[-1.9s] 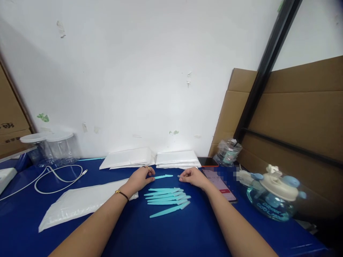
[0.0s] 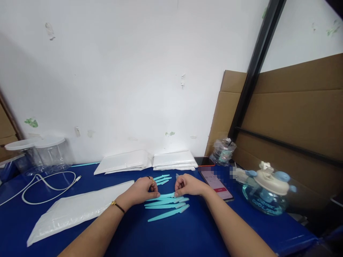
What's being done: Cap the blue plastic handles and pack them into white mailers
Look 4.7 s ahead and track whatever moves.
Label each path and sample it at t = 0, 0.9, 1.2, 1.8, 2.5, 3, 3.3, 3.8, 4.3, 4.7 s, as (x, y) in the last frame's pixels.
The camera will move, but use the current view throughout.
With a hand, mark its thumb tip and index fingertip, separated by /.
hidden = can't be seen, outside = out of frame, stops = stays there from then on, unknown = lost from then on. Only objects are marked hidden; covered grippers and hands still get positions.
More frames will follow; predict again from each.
blue plastic handle: (165, 196) (167, 192) (164, 188) (150, 184) hidden hidden hidden hidden hidden hidden
blue plastic handle: (162, 200) (162, 200) (162, 200) (162, 200) (165, 192) (153, 182) hidden hidden hidden hidden
blue plastic handle: hidden (169, 199) (169, 199) (169, 199) (169, 199) (169, 199) (170, 199) (154, 184) hidden hidden
blue plastic handle: (165, 206) (165, 206) (165, 206) (165, 206) (165, 206) (165, 206) (165, 206) (165, 206) (167, 198) (156, 188)
left hand: (161, 195)/(156, 195) (158, 193)/(156, 194) (158, 192)/(153, 191) (147, 178)/(144, 180) (159, 189)/(155, 193) (149, 180)/(147, 180) (162, 197)/(159, 196) (150, 182)/(146, 185) (160, 198)/(158, 200) (149, 183)/(147, 184)
right hand: (176, 198)/(177, 195) (179, 191)/(179, 186) (179, 191)/(181, 189) (181, 183)/(183, 182) (178, 189)/(180, 187) (181, 180)/(183, 181) (187, 202)/(186, 197) (183, 184)/(185, 183) (181, 199)/(180, 195) (182, 180)/(183, 180)

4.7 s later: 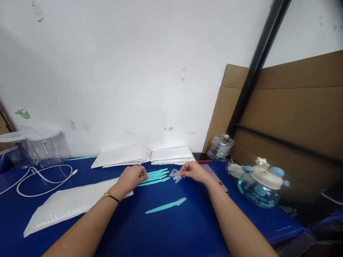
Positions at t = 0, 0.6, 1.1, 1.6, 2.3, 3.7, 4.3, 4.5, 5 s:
blue plastic handle: (166, 206) (167, 195) (164, 181) (160, 171) (161, 172) (164, 211) stops
blue plastic handle: hidden hidden hidden (155, 184) (155, 184) (157, 183) (163, 184) (163, 185) (160, 198)
clear plastic cap: hidden (177, 195) (176, 179) (180, 168) (178, 167) (181, 208) stops
left hand: (147, 177)/(145, 178) (164, 195)/(162, 195) (161, 182)/(162, 183) (155, 175)/(154, 175) (156, 174)/(158, 182) (154, 186)/(155, 181) (155, 184)/(151, 189) (155, 185)/(153, 189) (152, 182)/(153, 181)
right hand: (180, 175)/(181, 175) (178, 201)/(178, 197) (176, 180)/(177, 176) (182, 168)/(180, 166) (180, 166)/(179, 165) (181, 181)/(180, 180) (177, 182)/(176, 185) (175, 182)/(174, 186) (180, 178)/(179, 180)

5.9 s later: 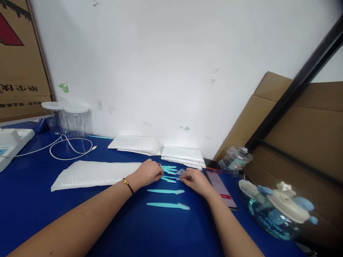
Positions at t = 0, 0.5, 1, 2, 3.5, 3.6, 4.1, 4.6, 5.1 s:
blue plastic handle: (168, 178) (169, 179) (170, 192) (169, 196) stops
left hand: (160, 174)/(159, 178) (162, 176)/(161, 179) (165, 189)/(164, 192) (164, 183)/(164, 184) (164, 179)/(162, 182) (163, 177)/(160, 176) (155, 169)/(155, 172) (157, 168)/(158, 170) (161, 174)/(162, 172)
right hand: (183, 179)/(182, 181) (178, 179)/(177, 182) (190, 174)/(188, 176) (176, 186)/(175, 187) (182, 183)/(181, 186) (186, 178)/(184, 179) (185, 177)/(184, 178) (186, 175)/(185, 176) (185, 173)/(180, 171)

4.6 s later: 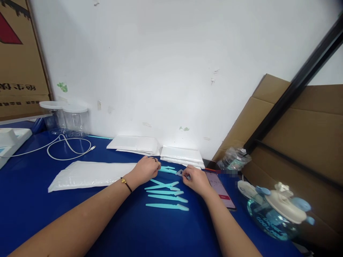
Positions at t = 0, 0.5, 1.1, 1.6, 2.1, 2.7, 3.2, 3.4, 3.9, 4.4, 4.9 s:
blue plastic handle: hidden hidden (166, 170) (168, 170) (169, 170) (170, 171) (170, 171) (171, 179) hidden hidden hidden
blue plastic handle: hidden hidden hidden hidden hidden hidden hidden hidden (166, 170) (164, 167) (168, 162)
left hand: (156, 169)/(157, 171) (160, 174)/(162, 172) (158, 166)/(155, 169) (160, 165)/(157, 169) (161, 166)/(158, 169) (161, 166)/(158, 169) (162, 166)/(159, 170) (164, 175)/(161, 177) (160, 172)/(161, 170) (156, 170)/(157, 169) (157, 164)/(157, 166)
right hand: (185, 176)/(184, 177) (184, 174)/(180, 172) (183, 178)/(180, 176) (184, 175)/(182, 173) (183, 174)/(179, 173) (182, 174)/(177, 173) (181, 176)/(177, 174) (184, 175)/(181, 174) (189, 177)/(187, 178) (187, 171)/(184, 171) (186, 167)/(184, 167)

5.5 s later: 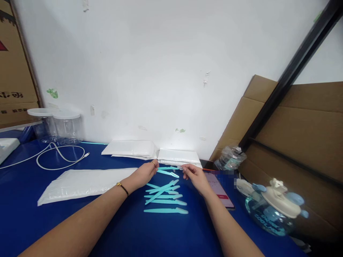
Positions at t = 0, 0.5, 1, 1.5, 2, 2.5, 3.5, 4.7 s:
bunch of blue plastic handles: hidden hidden hidden hidden hidden hidden (169, 199) (173, 207)
blue plastic handle: (168, 168) (161, 161) (162, 161) hidden hidden hidden hidden hidden
blue plastic handle: hidden hidden hidden (166, 170) (168, 172) (173, 174) hidden hidden
left hand: (157, 168)/(156, 170) (151, 162)/(151, 164) (151, 164)/(152, 165) (155, 167)/(155, 169) (157, 169)/(157, 170) (163, 172)/(161, 174) (162, 213)/(165, 190) (186, 211)/(182, 211)
right hand: (184, 168)/(181, 168) (182, 168)/(180, 168) (179, 172)/(178, 173) (182, 171)/(181, 172) (179, 172)/(181, 173) (192, 161)/(182, 155) (179, 215)/(171, 189) (160, 203)/(153, 184)

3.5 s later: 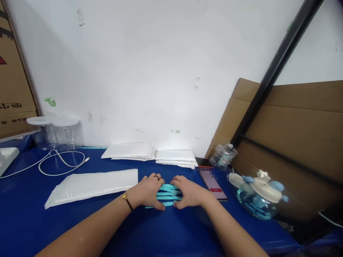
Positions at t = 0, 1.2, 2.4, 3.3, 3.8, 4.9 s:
white bubble mailer: (92, 186) (92, 186) (120, 168) (168, 196) (171, 199) (172, 213)
bunch of blue plastic handles: (168, 195) (171, 201) (212, 200) (216, 198) (200, 211) (177, 199)
left hand: (162, 208)/(164, 187) (183, 203)/(179, 204) (127, 174)/(126, 157) (154, 174)/(162, 173) (168, 182)/(172, 177) (156, 179)/(169, 174)
right hand: (177, 208)/(169, 186) (159, 195)/(152, 181) (201, 190)/(196, 186) (206, 178)/(194, 179) (175, 229)/(172, 213) (206, 235)/(198, 234)

